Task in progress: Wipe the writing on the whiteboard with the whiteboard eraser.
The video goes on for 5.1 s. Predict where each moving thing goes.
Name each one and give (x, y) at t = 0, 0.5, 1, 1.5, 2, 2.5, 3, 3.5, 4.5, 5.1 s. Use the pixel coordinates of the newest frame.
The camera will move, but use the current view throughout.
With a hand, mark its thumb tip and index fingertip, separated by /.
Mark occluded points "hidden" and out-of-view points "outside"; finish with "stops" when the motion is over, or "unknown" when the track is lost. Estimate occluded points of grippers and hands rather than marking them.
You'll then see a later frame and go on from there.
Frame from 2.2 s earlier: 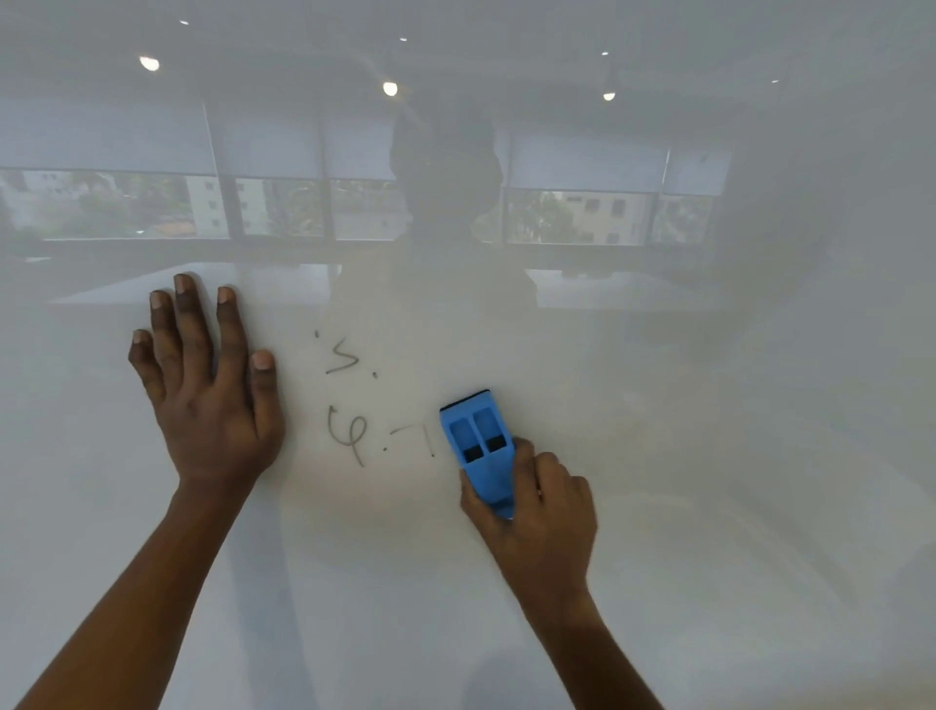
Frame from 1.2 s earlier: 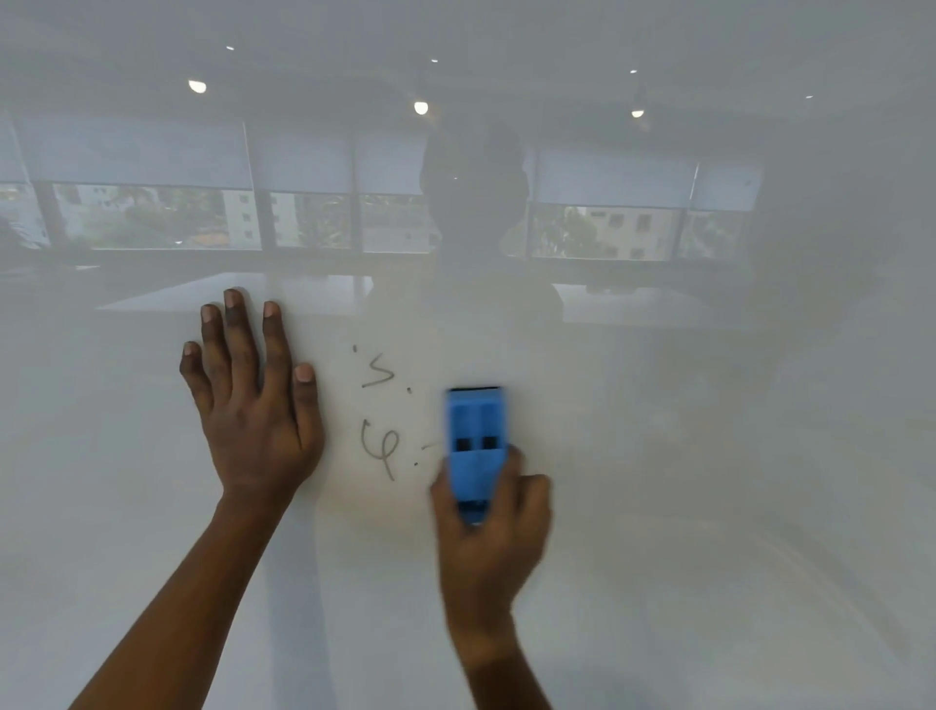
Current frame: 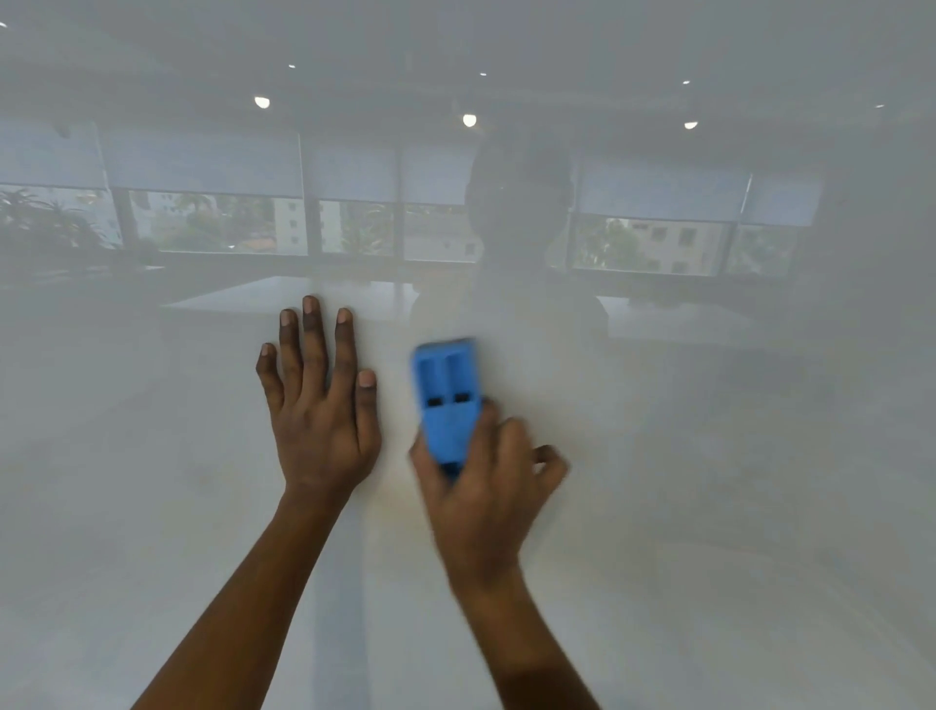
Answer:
blue whiteboard eraser: (449, 407) (489, 356) (523, 345) (505, 354) (505, 360) (511, 361) (401, 374) (522, 416) (438, 474) (380, 410)
left hand: (355, 369)/(326, 312) (355, 369)/(327, 311) (354, 368)/(326, 311) (469, 375)/(448, 331) (553, 364)/(507, 349) (547, 353)/(480, 308) (434, 355)/(344, 317) (517, 420)/(469, 365) (485, 484)/(425, 437) (420, 387)/(348, 361)
right hand: (434, 426)/(493, 414) (456, 383)/(516, 373) (503, 356)/(562, 354) (493, 367)/(543, 358) (546, 417)/(582, 340) (786, 327)/(830, 263) stops

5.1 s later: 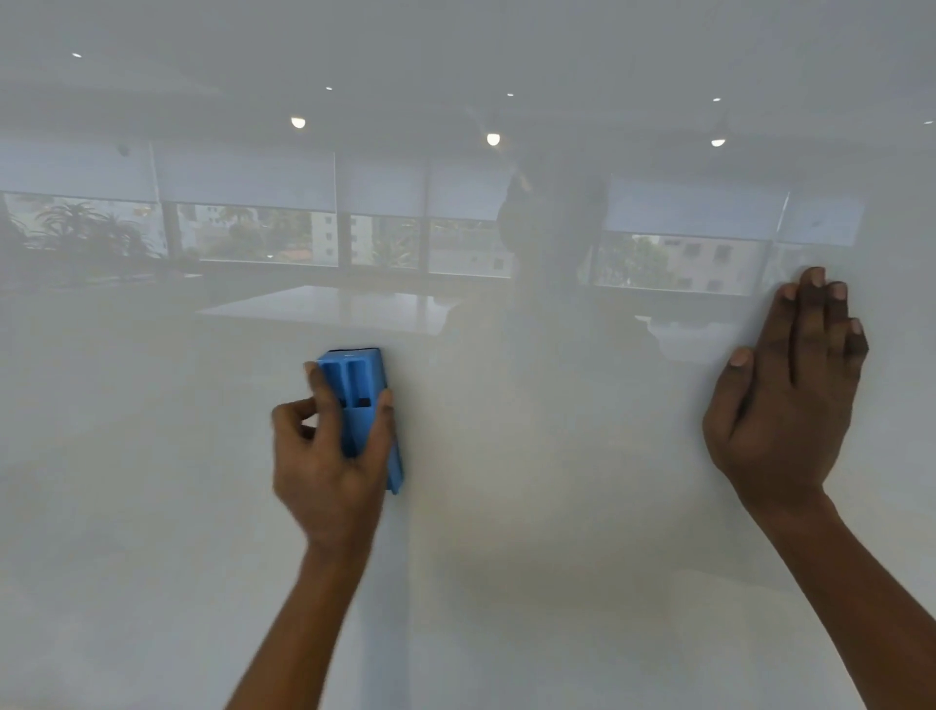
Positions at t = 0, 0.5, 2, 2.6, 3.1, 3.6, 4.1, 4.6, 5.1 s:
blue whiteboard eraser: (358, 416) (424, 364) (519, 236) (712, 253) (327, 144) (739, 129) (656, 281) (623, 280) (630, 303)
left hand: (398, 395)/(331, 368) (435, 360)/(382, 317) (516, 230)/(450, 173) (723, 263)/(680, 188) (348, 73)/(269, 50) (782, 156)/(712, 86) (684, 290)/(629, 225) (664, 285)/(595, 228) (684, 263)/(598, 229)
right hand: (760, 350)/(806, 291) (760, 352)/(805, 291) (764, 353)/(804, 293) (758, 352)/(799, 290) (761, 351)/(801, 290) (756, 350)/(800, 291) (761, 349)/(798, 290) (709, 336)/(748, 285) (573, 354)/(659, 312)

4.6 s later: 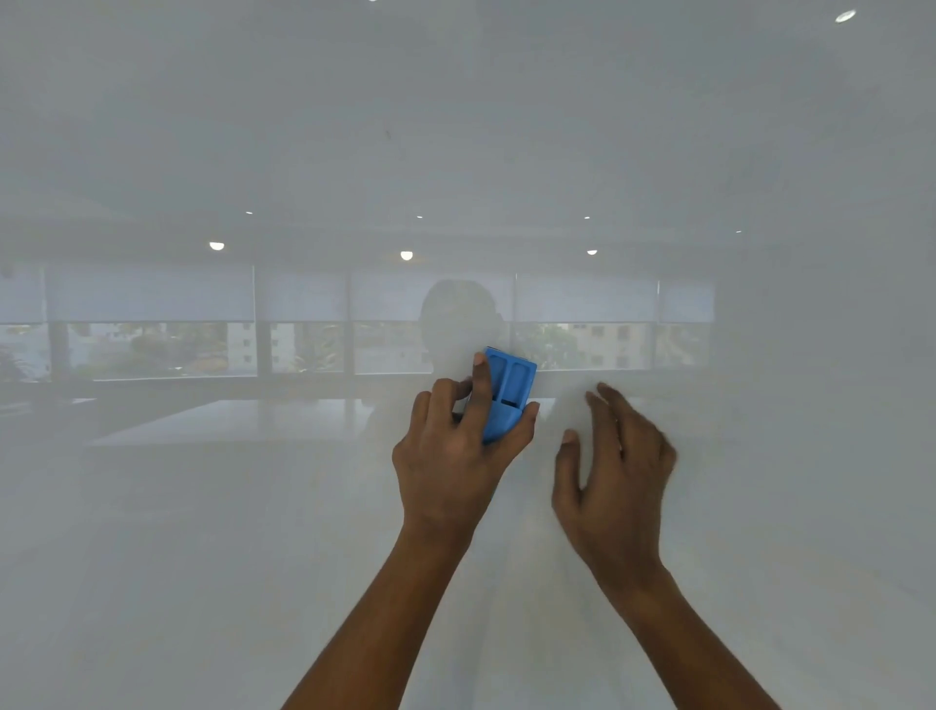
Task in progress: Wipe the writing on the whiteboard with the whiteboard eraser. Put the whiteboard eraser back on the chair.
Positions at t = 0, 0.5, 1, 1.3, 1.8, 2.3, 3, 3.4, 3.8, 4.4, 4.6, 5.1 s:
blue whiteboard eraser: (499, 403) (507, 419) (511, 423) (529, 435) (580, 451) (770, 525) outside outside outside outside outside outside
left hand: (528, 405)/(473, 364) (539, 387)/(476, 363) (491, 384)/(466, 349) (495, 455)/(489, 365) (538, 479)/(524, 401) (702, 540)/(674, 467) outside outside outside outside outside outside
right hand: (568, 439)/(588, 398) (466, 468)/(530, 424) (501, 474)/(541, 414) (544, 487)/(556, 415) (616, 496)/(640, 425) (832, 588)/(857, 511) outside outside outside unknown

